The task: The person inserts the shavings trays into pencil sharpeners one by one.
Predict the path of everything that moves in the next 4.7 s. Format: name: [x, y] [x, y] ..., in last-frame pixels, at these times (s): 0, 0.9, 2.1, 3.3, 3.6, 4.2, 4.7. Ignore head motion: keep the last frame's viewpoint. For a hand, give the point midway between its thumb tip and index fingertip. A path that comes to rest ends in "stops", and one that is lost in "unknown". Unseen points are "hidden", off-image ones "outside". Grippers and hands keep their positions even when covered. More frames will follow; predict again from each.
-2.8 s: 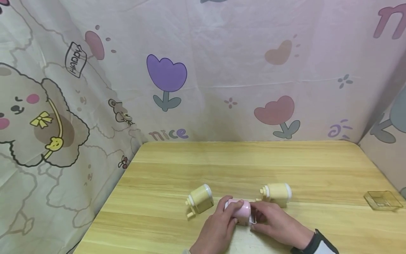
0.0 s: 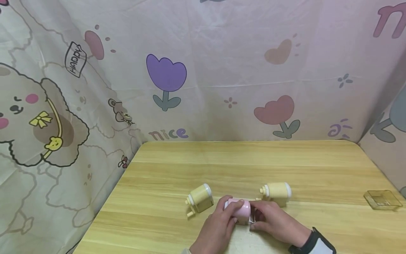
pink pencil sharpener: [240, 210] [240, 211] [241, 210] [241, 210] [240, 211] [238, 191] [237, 190]
left hand: [237, 213] [237, 213] [237, 213] [237, 213] [236, 213] [234, 192] [234, 192]
right hand: [244, 221] [242, 219] [240, 217] [238, 216] [242, 216] [257, 218] [271, 222]

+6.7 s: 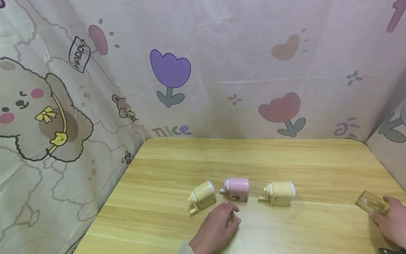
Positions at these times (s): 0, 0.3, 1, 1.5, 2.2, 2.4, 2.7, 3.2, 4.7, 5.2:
clear yellow shavings tray: hidden [364, 202] [321, 205] [310, 215] [304, 221] stops
yellow pencil sharpener: [280, 193] [280, 193] [280, 193] [280, 193] [280, 193] [280, 193] [280, 193] [286, 192] [283, 194] [278, 205]

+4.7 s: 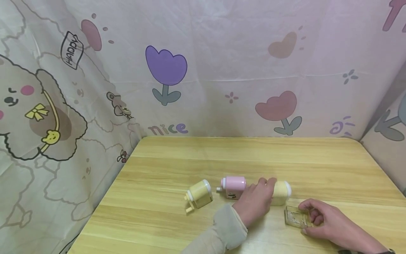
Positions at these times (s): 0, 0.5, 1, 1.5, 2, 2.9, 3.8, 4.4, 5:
clear yellow shavings tray: [297, 217] [298, 217] [297, 217] [297, 217] [295, 217] [280, 222] [278, 222] stops
yellow pencil sharpener: [279, 192] [274, 204] [263, 216] stops
left hand: [270, 193] [265, 201] [255, 214] stops
right hand: [299, 221] [300, 221] [300, 222] [299, 222] [296, 221] [281, 226] [278, 223] [273, 222] [269, 222]

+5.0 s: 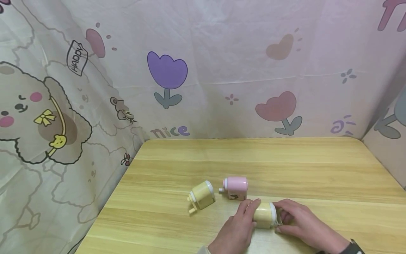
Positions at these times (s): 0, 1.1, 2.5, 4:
yellow pencil sharpener: [263, 214] [263, 214] [263, 215] [280, 193]
left hand: [256, 214] [256, 213] [257, 214] [274, 188]
right hand: [271, 221] [267, 223] [264, 222] [287, 227]

